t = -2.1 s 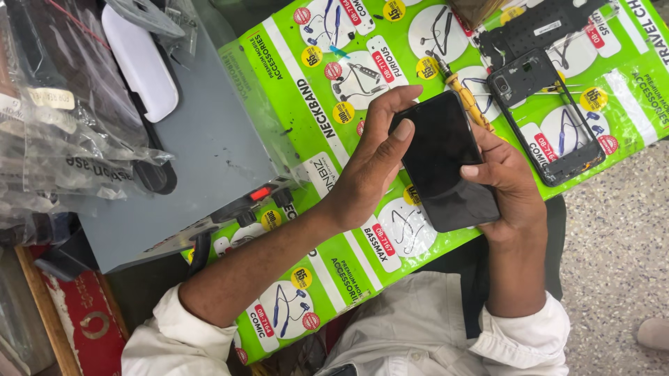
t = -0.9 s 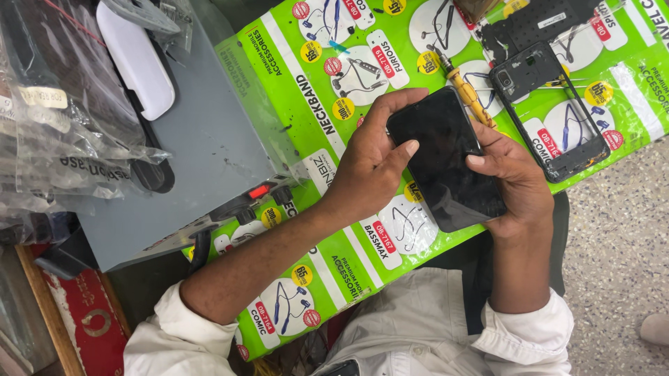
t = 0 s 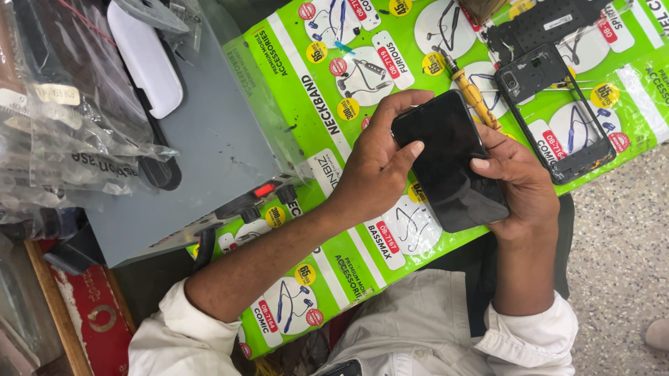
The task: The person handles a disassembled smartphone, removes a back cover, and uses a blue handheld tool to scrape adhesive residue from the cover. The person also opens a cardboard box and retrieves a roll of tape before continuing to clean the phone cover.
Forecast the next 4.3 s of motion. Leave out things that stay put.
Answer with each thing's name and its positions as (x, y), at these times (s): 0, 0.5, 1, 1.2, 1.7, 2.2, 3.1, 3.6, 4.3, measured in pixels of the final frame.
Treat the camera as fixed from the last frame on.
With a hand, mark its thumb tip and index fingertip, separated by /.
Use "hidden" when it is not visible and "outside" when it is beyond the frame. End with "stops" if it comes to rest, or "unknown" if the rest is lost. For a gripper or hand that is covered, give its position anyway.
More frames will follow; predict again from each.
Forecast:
disassembled Samsung smartphone: (451, 161) (435, 173) (454, 171) (439, 173) (416, 179) (399, 192) (420, 111) (439, 116) (481, 145)
black phone back frame: (555, 114) (555, 114) (555, 114) (555, 114) (555, 114) (555, 114) (579, 69) (630, 55) (478, 144)
left hand: (423, 147)/(433, 96) (405, 161)/(414, 112) (422, 156)/(430, 106) (408, 160)/(415, 113) (387, 165)/(391, 120) (376, 177)/(364, 126) (348, 36)/(440, 28) (379, 47)/(461, 47) (407, 78)/(499, 78)
right hand: (484, 166)/(462, 124) (463, 179)/(443, 137) (481, 172)/(463, 131) (465, 178)/(445, 137) (439, 184)/(425, 142) (421, 199)/(405, 151) (549, 126)/(621, 59) (596, 122)/outside (457, 201)/(561, 134)

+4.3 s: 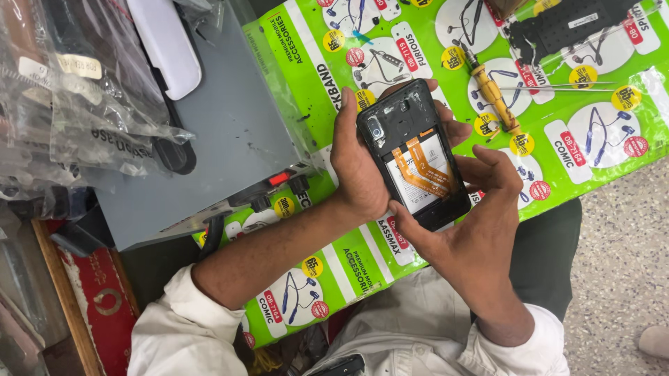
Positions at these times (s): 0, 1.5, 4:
disassembled Samsung smartphone: (414, 159) (433, 206) (535, 125)
black phone back frame: (414, 157) (433, 205) (536, 124)
left hand: (343, 91)/(429, 94) (383, 152)/(369, 116) (542, 156)/(570, 95)
right hand: (396, 211)/(485, 151) (474, 246)/(443, 172) unknown

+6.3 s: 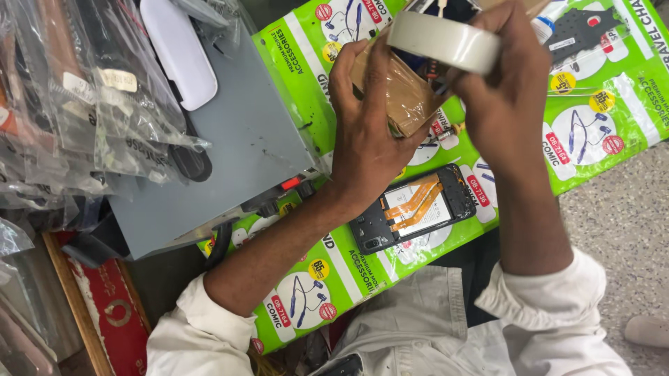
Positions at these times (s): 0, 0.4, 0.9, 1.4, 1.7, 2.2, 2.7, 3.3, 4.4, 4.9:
taped cardboard box: (420, 68) (417, 69) (420, 52) (414, 45) (416, 40) (417, 44) (427, 44) (424, 35) stops
roll of clear tape: (443, 40) (448, 45) (414, 32) (410, 11) (410, 16) (395, 23) (397, 22) (411, 17) (403, 22) hidden
left hand: (431, 117)/(378, 36) (429, 122)/(378, 46) (420, 114)/(361, 31) (416, 105)/(369, 28) (412, 107)/(366, 24) (410, 108)/(352, 20) (408, 109)/(357, 28) (413, 106)/(363, 28) (413, 108)/(363, 30) (407, 109)/(356, 29)
right hand: (453, 61)/(469, 33) (485, 52)/(475, 20) (467, 15)/outside (453, 13)/outside (455, 34)/outside (433, 44)/(452, 2) (452, 22)/outside (417, 55)/(415, 48) (462, 37)/outside unknown

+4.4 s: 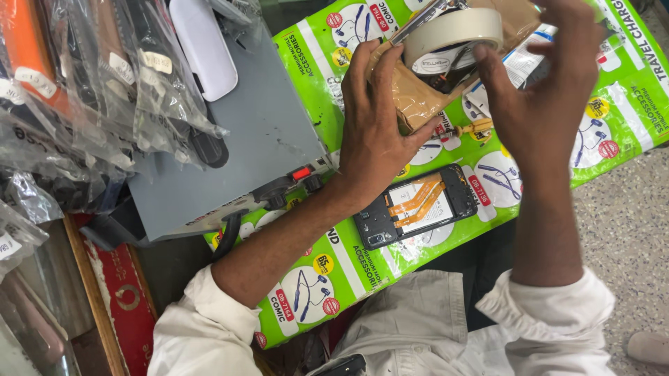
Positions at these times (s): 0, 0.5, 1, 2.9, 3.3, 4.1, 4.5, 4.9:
taped cardboard box: (447, 57) (451, 52) (435, 63) (399, 49) (413, 59) (439, 56) stops
roll of clear tape: (453, 42) hidden hidden (576, 44) stops
small blue bottle: hidden (425, 45) (425, 45) (450, 27) (521, 43) (480, 181) (475, 187) (477, 189)
left hand: (437, 122)/(397, 47) (431, 122)/(391, 46) (433, 119)/(356, 53) (374, 87)/(314, 48) (369, 98)/(337, 56) (458, 176)/(470, 153) (451, 178)/(458, 163) (456, 187)/(463, 158)

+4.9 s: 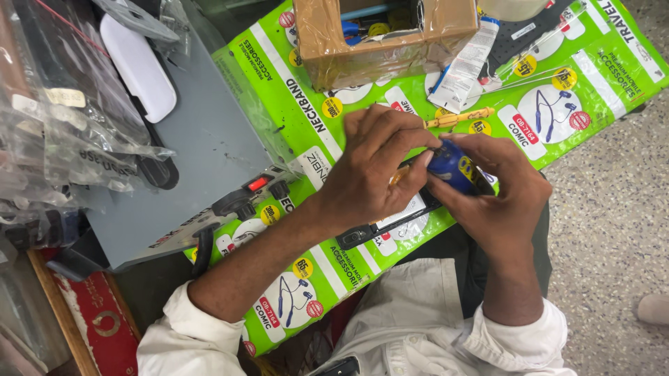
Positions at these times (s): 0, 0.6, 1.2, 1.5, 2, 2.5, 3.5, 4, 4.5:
taped cardboard box: (385, 39) (385, 39) (385, 39) (385, 39) (385, 39) (385, 39) (385, 39) (363, 18) (382, 47)
small blue bottle: (453, 167) (419, 143) (390, 124) (402, 139) (408, 145) (400, 137) (403, 141) (361, 103) (399, 133)
metal tweezers: (525, 80) (525, 80) (497, 93) (576, 107) (517, 138) (484, 138) (506, 145) (519, 86) hidden
left hand: (432, 167)/(433, 137) (427, 175)/(424, 122) (413, 135)/(400, 82) (423, 157)/(413, 105) (428, 165)/(414, 107) (420, 156)/(406, 95) (423, 156)/(409, 100) (370, 120)/(348, 72) (400, 152)/(385, 108)
right hand: (430, 171)/(467, 139) (537, 150)/(551, 128) (488, 107)/(485, 95) (571, 98)/(569, 98) (535, 141)/(574, 135) (500, 139)/(516, 140) (511, 162)/(509, 139) (525, 96)/(531, 71) (455, 97)/(451, 75)

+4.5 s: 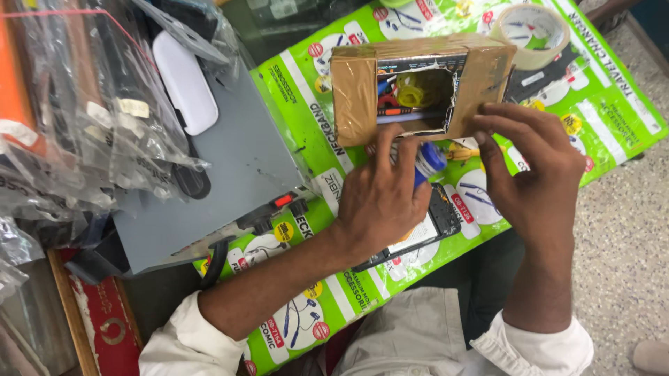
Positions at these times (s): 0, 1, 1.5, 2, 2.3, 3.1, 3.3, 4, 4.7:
taped cardboard box: (420, 89) (417, 69) (416, 47) (427, 50) stops
small blue bottle: (424, 165) (430, 171) (429, 165) (424, 160) (398, 151) (420, 178) (425, 181) (431, 188) (438, 198)
black and orange pry tool: (397, 111) hidden hidden (499, 68) (500, 132) (517, 198) (491, 200) (484, 229) (475, 230)
left hand: (423, 182)/(414, 141) (414, 192)/(402, 159) (415, 185)/(407, 152) (430, 176)/(416, 131) (420, 160)/(402, 131) (439, 194)/(429, 152) (444, 197)/(433, 155) (463, 216)/(430, 159) (468, 223)/(434, 167)
right hand: (482, 137)/(481, 118) (410, 98)/(408, 99) (411, 57)/(412, 59) (516, 78)/(505, 55) (515, 136)/(497, 133) (484, 190)/(517, 191) (476, 195)/(502, 197) (463, 198)/(477, 200) (457, 204)/(475, 204)

